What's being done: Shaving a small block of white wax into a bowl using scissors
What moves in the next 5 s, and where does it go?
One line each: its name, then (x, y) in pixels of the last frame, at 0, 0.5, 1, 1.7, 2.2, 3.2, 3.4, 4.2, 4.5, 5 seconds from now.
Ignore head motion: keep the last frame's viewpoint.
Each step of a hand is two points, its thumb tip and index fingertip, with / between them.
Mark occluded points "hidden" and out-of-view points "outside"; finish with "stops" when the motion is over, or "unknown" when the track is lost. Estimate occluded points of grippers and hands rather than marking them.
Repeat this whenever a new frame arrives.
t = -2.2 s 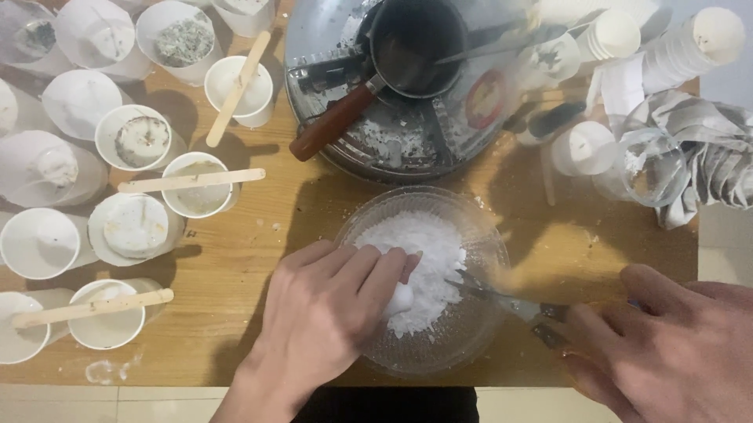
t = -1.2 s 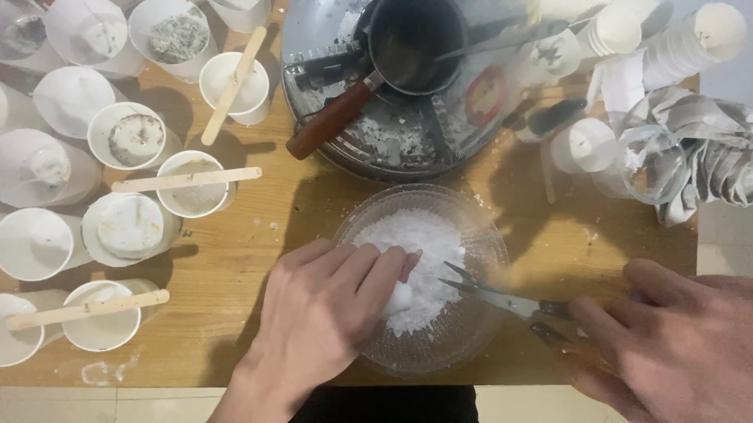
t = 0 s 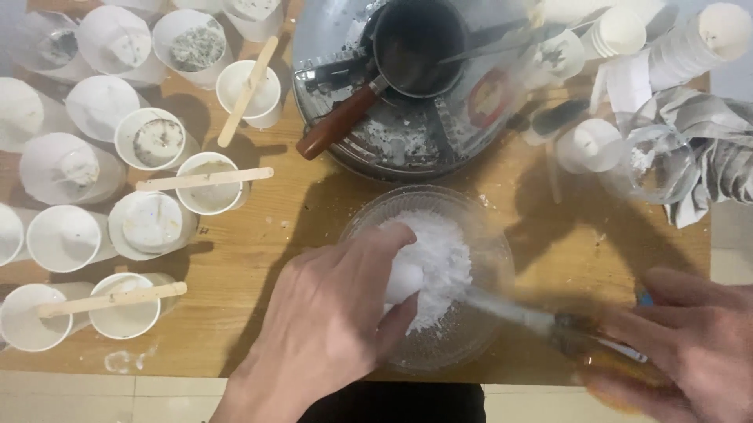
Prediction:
scissors with amber handles: (547, 322) (524, 331) (539, 334) (522, 318) (550, 316) (449, 355) (446, 356) (437, 360) (439, 366) (436, 368)
white wax block: (402, 282) (403, 259) (366, 269) (401, 283) (418, 283) (432, 318) (429, 316) (421, 308) (412, 296) (413, 301)
left hand: (407, 293)/(406, 242) (385, 263)/(408, 234) (392, 290)/(362, 229) (412, 293)/(406, 252) (437, 304)/(419, 263) (389, 276)/(406, 302) (396, 281)/(403, 299) (389, 280)/(395, 291) (372, 263)/(385, 286) (377, 275)/(386, 282)
right hand: (585, 376)/(566, 311) (561, 363)/(575, 331) (575, 371)/(609, 338) (555, 353)/(596, 335) (578, 362)/(621, 345) (458, 410)/(464, 411) unknown

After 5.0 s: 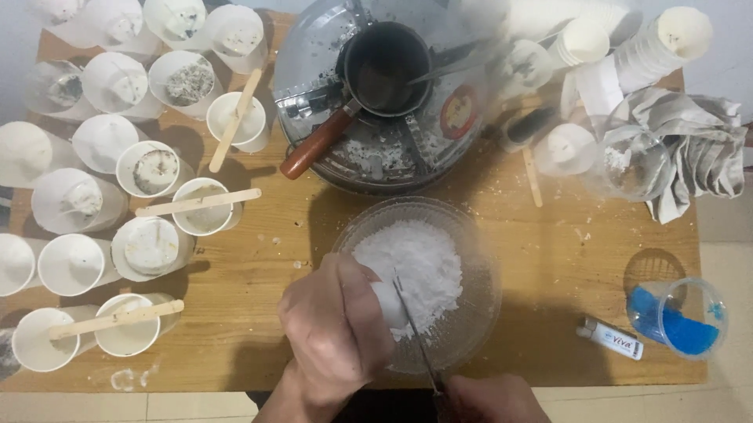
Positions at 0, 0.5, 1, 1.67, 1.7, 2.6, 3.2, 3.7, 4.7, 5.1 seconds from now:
left hand: (352, 281)/(364, 288) (359, 283)/(365, 292) (358, 275)/(369, 285) (369, 283)/(376, 291) (367, 282)/(376, 291) (354, 274)/(368, 293) (357, 277)/(373, 303) (353, 275)/(371, 300) (349, 282)/(368, 294) (342, 281)/(357, 305)
right hand: outside/(454, 421) (431, 419)/(446, 416) outside/(472, 422) outside outside outside outside outside outside outside

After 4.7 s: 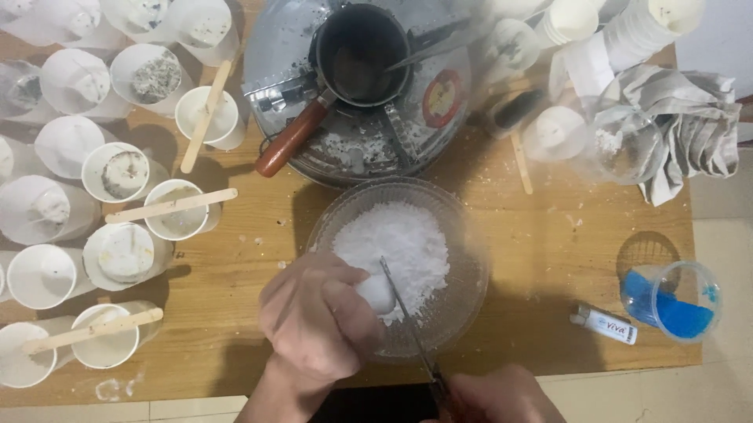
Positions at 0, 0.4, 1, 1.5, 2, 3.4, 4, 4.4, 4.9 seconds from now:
scissors with amber handles: (428, 364) (423, 372) (423, 358) (420, 369) hidden (414, 367) (415, 365) (415, 359) (406, 365)
white wax block: (375, 293) (373, 291) (371, 290) (372, 294) (375, 288) (363, 290) (360, 287) (359, 283) (353, 291)
left hand: (326, 284)/(350, 295) (320, 283)/(338, 306) (325, 282)/(340, 291) (325, 282)/(347, 292) (332, 280)/(356, 287) (324, 285)/(337, 291) (326, 284)/(338, 291) (320, 278)/(339, 284) (322, 283)/(334, 299)
right hand: (433, 420)/(461, 419) outside/(450, 420) (418, 422)/outside outside unknown

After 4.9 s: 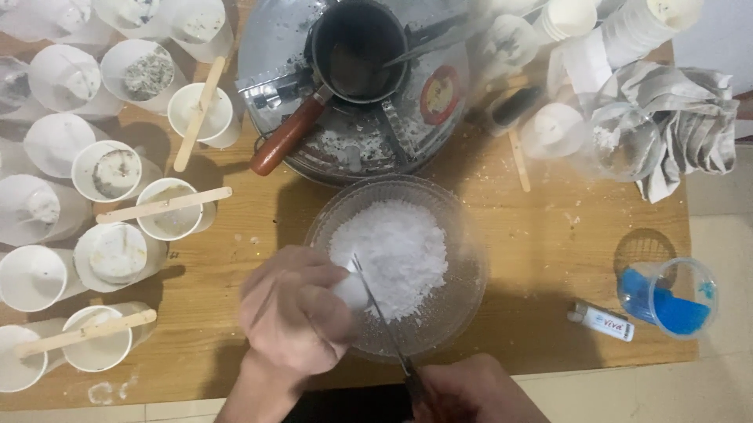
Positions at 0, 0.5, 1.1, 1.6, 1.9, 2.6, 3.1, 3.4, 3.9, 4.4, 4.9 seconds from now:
scissors with amber handles: (405, 364) (400, 367) (398, 365) (414, 357) (412, 358) (408, 361) (506, 326) (525, 299) (534, 295) (531, 290) (526, 298)
white wax block: (351, 291) (348, 288) (343, 282) (365, 282) (364, 290) (356, 281) (385, 271) (402, 265) (430, 255) (430, 255) hidden
left hand: (320, 284)/(332, 300) (319, 283)/(327, 294) (299, 267)/(320, 279) (331, 283)/(340, 282) (326, 285)/(342, 298) (310, 277)/(333, 282) (409, 257)/(384, 281) (413, 263)/(425, 251) (428, 243)/(399, 220) (358, 280)/(340, 262) (322, 267)/(336, 259)
right hand: outside outside (407, 422)/(435, 420) (405, 416)/outside unknown

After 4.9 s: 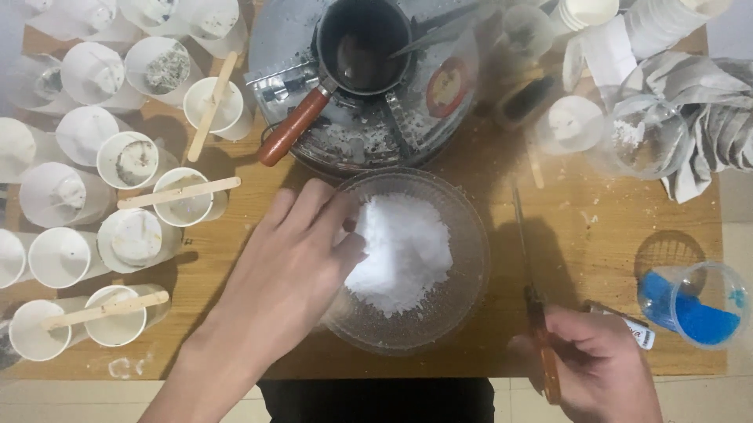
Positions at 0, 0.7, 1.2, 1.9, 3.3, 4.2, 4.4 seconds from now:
scissors with amber handles: (533, 300) (479, 330) (446, 316) (445, 308) (448, 313) (442, 319) (440, 317)
small white wax fragment: hidden (389, 241) (400, 243) (404, 249) (401, 245) stops
left hand: (323, 259)/(336, 251) (382, 252)/(394, 233) (362, 253)/(400, 240) (329, 276)/(362, 327) (297, 277)/(389, 239) (288, 284)/(374, 243) (286, 283)/(370, 241)
right hand: (512, 345)/(527, 358) (463, 381)/(491, 379) (443, 361)/(497, 381) (450, 340)/(495, 367) (466, 353)/(497, 368) (457, 364)/(488, 368) (454, 364)/(487, 370)

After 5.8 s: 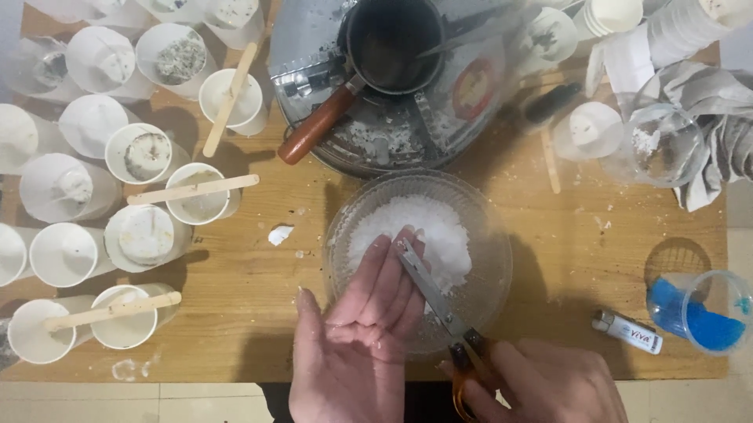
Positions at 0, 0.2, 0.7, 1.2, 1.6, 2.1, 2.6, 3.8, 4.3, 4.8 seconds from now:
scissors with amber handles: (452, 325) (452, 321) (451, 329) (452, 326) (453, 326) (463, 374) (485, 341) (487, 338) (480, 330) (472, 324)
small white wax fragment: (411, 244) (412, 247) (404, 267) (410, 267) (409, 264) (401, 284) (407, 275) (408, 284) (425, 280) (416, 273)
left hand: (300, 294)/(388, 243) (294, 294)/(383, 244) (292, 290)/(383, 246) (303, 289)/(393, 244) (352, 272)/(394, 242) (331, 267)/(396, 239) (353, 271)/(396, 230) (397, 247)/(417, 219) (409, 266)/(434, 237) (398, 264)/(424, 236)
right hand: (470, 371)/(508, 388) (473, 366)/(504, 384) (458, 375)/(506, 390) (458, 371)/(510, 387) (465, 372)/(502, 382) (509, 396)/(531, 408) (500, 377)/(557, 406) (507, 354)/(554, 387) (490, 350)/(539, 378) (495, 350)/(540, 377)

